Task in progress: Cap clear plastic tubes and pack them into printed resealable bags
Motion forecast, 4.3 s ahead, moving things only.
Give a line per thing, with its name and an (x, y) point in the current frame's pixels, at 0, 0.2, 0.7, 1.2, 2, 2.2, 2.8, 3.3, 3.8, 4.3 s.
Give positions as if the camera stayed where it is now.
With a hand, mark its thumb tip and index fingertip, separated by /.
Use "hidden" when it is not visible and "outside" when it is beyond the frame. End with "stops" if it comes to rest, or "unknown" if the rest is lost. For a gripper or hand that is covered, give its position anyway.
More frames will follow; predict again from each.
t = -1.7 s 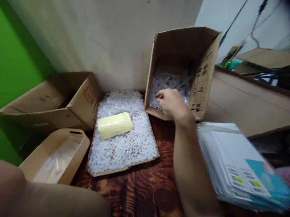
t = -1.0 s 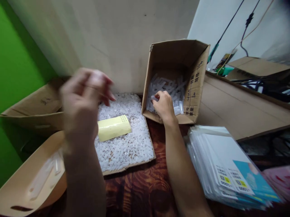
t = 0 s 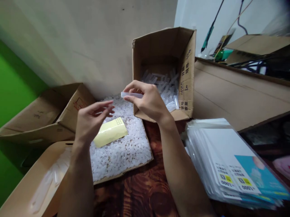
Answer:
clear plastic tube: (132, 95) (125, 95) (121, 100) (124, 86) (121, 90) (120, 91) (130, 90) (128, 89) (125, 90) (125, 90)
small white nozzle tip: (111, 106) (106, 97) (109, 98) (106, 94) (109, 92) (109, 92) (116, 93) (117, 93) hidden hidden
small clear plastic cap: hidden hidden hidden hidden hidden hidden hidden (115, 100) (111, 96) (114, 94)
left hand: (115, 109)/(115, 104) (108, 97)/(109, 86) (109, 99)/(110, 96) (108, 96)/(105, 92) (107, 92)/(108, 90) (108, 91)/(109, 89) (132, 118)/(130, 118) (119, 103)/(118, 101) (117, 99)/(113, 93) (113, 93)/(119, 98)
right hand: (124, 97)/(124, 94) (118, 98)/(116, 95) (116, 101)/(108, 95) (121, 79)/(127, 68) (121, 82)/(122, 88) (121, 81)/(122, 87) (123, 81)/(129, 87) (128, 90)/(126, 87) (121, 85)/(127, 89) (123, 84)/(127, 89)

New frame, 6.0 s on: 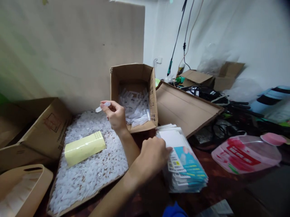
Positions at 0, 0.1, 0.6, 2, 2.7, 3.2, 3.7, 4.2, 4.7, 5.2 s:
printed resealable bag: (180, 154) (179, 152) (115, 126) (62, 141) (90, 138) (93, 126) (98, 115) (87, 107) (92, 141) (95, 132)
thin white adhesive backing strip: hidden hidden hidden hidden hidden hidden hidden hidden (85, 108) (57, 111)
left hand: (171, 147)/(164, 152) (167, 145)/(163, 151) (107, 134)/(101, 128) outside (37, 127)/(49, 117) (51, 110)/(77, 115) (85, 112)/(91, 110) (89, 113)/(91, 104) (84, 111)/(88, 108) (36, 107)/(41, 109)
right hand: (99, 101)/(101, 103) (98, 102)/(100, 104) (123, 91)/(121, 94) (60, 135)/(65, 121) (80, 131)/(81, 130) (89, 111)/(94, 114) (97, 99)/(104, 105) (84, 104)/(90, 100) (87, 116)/(80, 118) (88, 113)/(79, 112)

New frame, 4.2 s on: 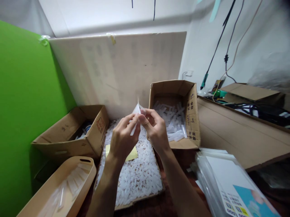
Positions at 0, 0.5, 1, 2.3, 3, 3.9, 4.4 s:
printed resealable bag: (137, 118) (139, 150) (140, 141) (142, 141) (135, 137) (152, 202) outside
thin white adhesive backing strip: hidden (136, 118) (114, 118) hidden hidden hidden hidden
left hand: (139, 123)/(141, 116) (137, 121)/(140, 119) (105, 113)/(105, 115) unknown
right hand: (140, 115)/(141, 112) (136, 125)/(130, 127) (136, 122)/(130, 121) (140, 122)/(134, 120) (139, 120)/(136, 115) outside outside

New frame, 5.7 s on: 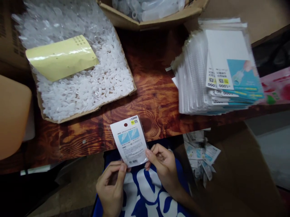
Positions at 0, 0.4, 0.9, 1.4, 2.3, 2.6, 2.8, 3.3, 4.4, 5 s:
printed resealable bag: (130, 142) (131, 141) (134, 144) (132, 157) hidden hidden hidden hidden hidden hidden
clear plastic tube: hidden hidden hidden hidden hidden hidden outside (69, 55) (123, 64) (113, 68)
small clear plastic cap: hidden hidden hidden hidden hidden hidden hidden hidden (57, 68) (87, 70)
left hand: (124, 166)/(126, 171) (123, 158)/(127, 168) (131, 165)/(129, 162) (133, 211)/(126, 209) (91, 86)/(98, 86) (98, 89)/(103, 90) (92, 88)/(96, 86) (46, 64)/(54, 66) (62, 68)/(70, 67) (86, 80)/(95, 68)
right hand: (146, 150)/(151, 161) (146, 149)/(151, 160) (150, 149)/(155, 160) outside/(145, 154) unknown

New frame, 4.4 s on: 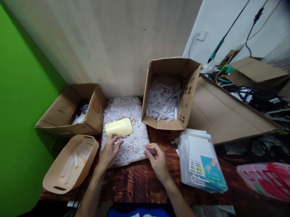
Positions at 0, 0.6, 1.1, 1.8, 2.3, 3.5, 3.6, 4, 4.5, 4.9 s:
clear plastic tube: (150, 151) (147, 156) (148, 158) (157, 165) hidden hidden hidden hidden hidden hidden
small clear plastic cap: (120, 140) (139, 157) (140, 157) hidden hidden hidden hidden hidden hidden hidden
printed resealable bag: (203, 157) (203, 157) (203, 157) (203, 157) (182, 155) outside outside (82, 193) (111, 177) (119, 168)
left hand: (122, 141)/(124, 140) (138, 160)/(142, 158) (144, 161)/(143, 158) (154, 166)/(157, 164) (176, 153)/(171, 152) outside/(42, 213) outside/(38, 215) (67, 194)/(71, 185) (102, 172)/(101, 167) (112, 169)/(107, 164)
right hand: (145, 150)/(146, 150) (147, 155)/(146, 159) (150, 156)/(149, 159) (160, 160)/(157, 166) (162, 172)/(160, 169) (57, 171)/(63, 173) (52, 175)/(59, 173) (92, 165)/(92, 164) (128, 170)/(120, 167) (138, 161)/(130, 155)

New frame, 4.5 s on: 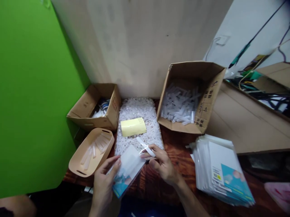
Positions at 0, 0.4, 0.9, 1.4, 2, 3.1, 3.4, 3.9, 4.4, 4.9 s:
printed resealable bag: (130, 168) (138, 162) (163, 194) (160, 181) (158, 158) (158, 160) (158, 168) (158, 177) (157, 178) (157, 180)
left hand: (123, 162)/(120, 158) (132, 160)/(125, 155) (158, 163)/(162, 158) (129, 128)/(130, 130) (155, 155)/(154, 140) (150, 168)/(151, 167) (151, 185)/(153, 185) (150, 195)/(150, 196) (150, 196)/(151, 203) (152, 198)/(152, 205)
right hand: (148, 163)/(140, 159) (156, 157)/(148, 151) (155, 162)/(151, 163) (157, 160)/(151, 156) (171, 151)/(164, 143) (168, 170)/(168, 172) (168, 185)/(170, 186) (169, 197)/(170, 200) (170, 194)/(171, 202) (170, 194)/(171, 206)

